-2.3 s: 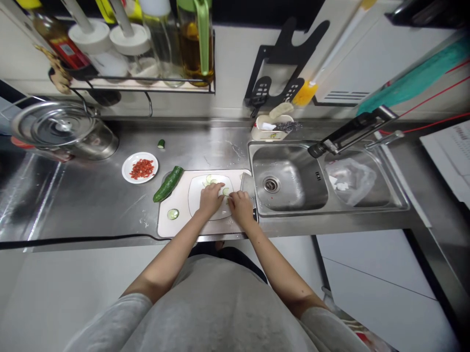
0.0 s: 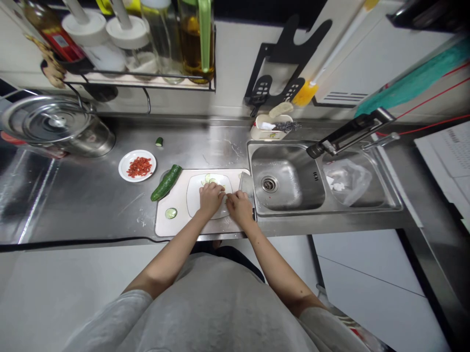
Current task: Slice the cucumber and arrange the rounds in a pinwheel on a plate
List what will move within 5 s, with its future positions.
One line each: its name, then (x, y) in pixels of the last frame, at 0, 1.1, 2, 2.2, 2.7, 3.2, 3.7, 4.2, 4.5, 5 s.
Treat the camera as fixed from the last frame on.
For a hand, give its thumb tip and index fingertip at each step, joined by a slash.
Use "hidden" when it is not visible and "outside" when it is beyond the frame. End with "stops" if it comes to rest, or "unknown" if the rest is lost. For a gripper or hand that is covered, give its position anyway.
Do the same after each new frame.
thin cucumber slice: (170, 212) (170, 212) (171, 212) (175, 210) (196, 210) (205, 210) (204, 208) (214, 212) (221, 198) (223, 190)
left hand: (224, 192)/(224, 192) (170, 212)/(165, 209) (167, 212)/(167, 213) (171, 211)/(170, 214) (195, 211)/(191, 209) (202, 209)/(201, 196) (206, 209)/(201, 194) (215, 216)/(213, 204) (220, 203)/(219, 195) (222, 193)/(221, 188)
right hand: (229, 199)/(226, 195) (241, 196)/(239, 192) (234, 199)/(232, 195) (226, 200)/(224, 196) (200, 210)/(199, 210) (209, 211)/(208, 212) (207, 212)/(210, 215) (218, 215)/(221, 215) (225, 200)/(227, 201) (227, 191)/(228, 191)

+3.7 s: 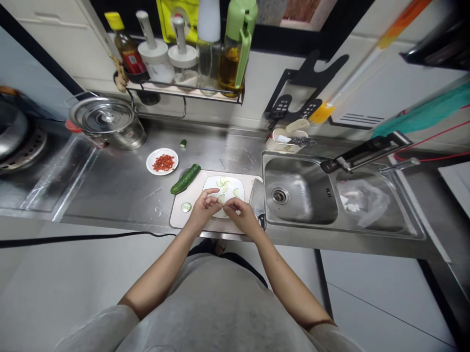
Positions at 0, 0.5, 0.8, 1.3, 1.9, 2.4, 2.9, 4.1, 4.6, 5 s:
thin cucumber slice: (222, 202) (228, 210) (234, 199) (237, 193) (236, 193) (240, 193) stops
left hand: (223, 203)/(219, 191) (229, 214)/(228, 203) (233, 204)/(233, 197) (235, 196)/(235, 191) (235, 195)/(234, 191) (236, 194)/(237, 194) stops
right hand: (224, 206)/(226, 210) (231, 213)/(233, 214) (238, 202)/(240, 203) (240, 194)/(240, 195) (240, 194)/(239, 194) (250, 195)/(249, 196) (246, 195)/(245, 198) (247, 197)/(244, 199) (242, 201)/(240, 203) (241, 202)/(239, 202)

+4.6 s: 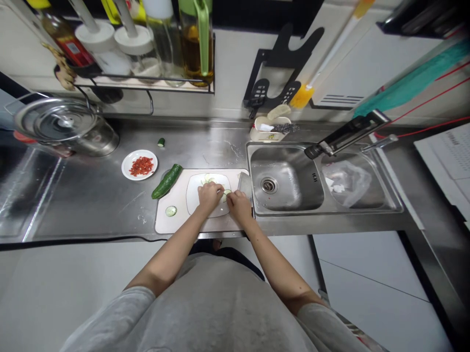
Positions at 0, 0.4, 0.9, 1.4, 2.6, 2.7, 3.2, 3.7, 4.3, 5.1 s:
thin cucumber slice: (171, 210) (171, 210) (171, 210) (171, 210) (171, 210) (171, 210) (170, 209) (181, 206) (196, 202) (201, 203)
left hand: (222, 191)/(223, 191) (222, 191)/(223, 192) (222, 190)/(223, 191) (174, 194)/(174, 189) (162, 213)/(163, 209) (164, 212)/(164, 209) (168, 210)/(167, 208) (181, 206)/(178, 206) (190, 199)/(196, 199) (202, 202)/(198, 187)
right hand: (228, 197)/(228, 199) (228, 198)/(227, 198) (228, 197)/(227, 198) (255, 195)/(252, 192) (255, 200)/(255, 197) (246, 200)/(246, 198) (229, 201)/(228, 198) (203, 203)/(201, 196) (204, 201)/(202, 202) (208, 205)/(208, 207)

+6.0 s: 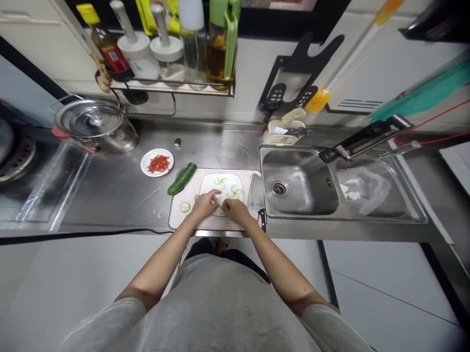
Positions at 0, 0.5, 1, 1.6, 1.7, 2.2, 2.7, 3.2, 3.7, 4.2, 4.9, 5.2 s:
thin cucumber slice: (220, 200) (218, 201) (218, 202) (218, 203) (218, 202) (218, 203) (219, 203) (219, 211) stops
left hand: (217, 203)/(221, 194) (215, 203)/(221, 195) (217, 203)/(220, 197) (218, 203)/(218, 199) (218, 203)/(218, 199) (218, 203)/(218, 200) (218, 203)/(217, 200) (212, 199)/(212, 197) (180, 206)/(179, 203) (184, 209)/(182, 204) stops
right hand: (225, 207)/(224, 210) (223, 209)/(222, 207) (221, 210)/(222, 211) (221, 210)/(222, 211) (223, 210)/(222, 209) (224, 211)/(222, 209) (223, 211)/(222, 210) (233, 204)/(230, 199) (275, 203)/(273, 199) (268, 203)/(267, 199) (264, 201)/(263, 198) (262, 201)/(260, 197)

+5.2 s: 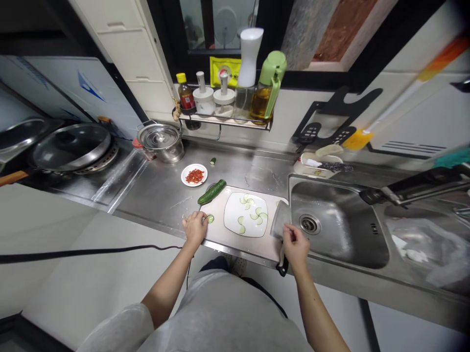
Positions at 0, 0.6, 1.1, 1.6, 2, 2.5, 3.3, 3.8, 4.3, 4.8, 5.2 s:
thin cucumber slice: (210, 218) (237, 216) (242, 215) (242, 215) (243, 215) (244, 216) (241, 218) (241, 215) (240, 221) stops
left hand: (206, 219)/(206, 218) (233, 217)/(230, 215) (239, 212)/(239, 209) (244, 214)/(238, 203) (245, 215)/(240, 202) (248, 216)/(242, 205) (244, 222)/(241, 210) (242, 220)/(240, 207) (238, 224)/(243, 220) stops
right hand: (286, 229)/(284, 226) (243, 216)/(239, 211) (246, 216)/(242, 214) (245, 219)/(244, 218) (245, 218)/(245, 219) (245, 218)/(247, 220) (243, 223)/(244, 224) (243, 219)/(244, 218) (245, 222)/(242, 225) stops

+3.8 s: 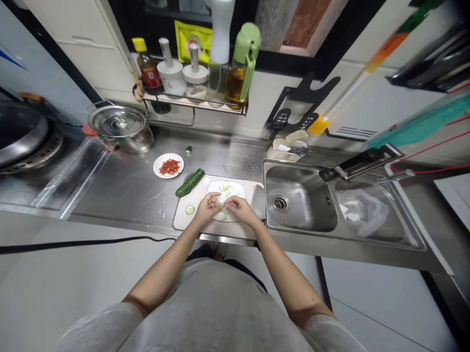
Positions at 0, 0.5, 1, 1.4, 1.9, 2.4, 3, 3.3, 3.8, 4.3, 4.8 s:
thin cucumber slice: (222, 202) (221, 208) stops
left hand: (224, 207)/(221, 195) (220, 212)/(224, 207) (218, 210)/(223, 207) (218, 210)/(222, 206) (219, 211)/(221, 209) (220, 210)/(221, 209) (220, 211)/(221, 210) (219, 209)/(220, 206) (222, 217)/(223, 212) (224, 216)/(224, 214) (199, 210)/(198, 204)
right hand: (225, 206)/(226, 205) (226, 209)/(224, 211) (226, 206)/(226, 211) (225, 206)/(226, 209) (231, 211)/(230, 213) (232, 212)/(230, 213) (232, 211)/(230, 213) (251, 217)/(248, 214) (255, 221)/(251, 217) stops

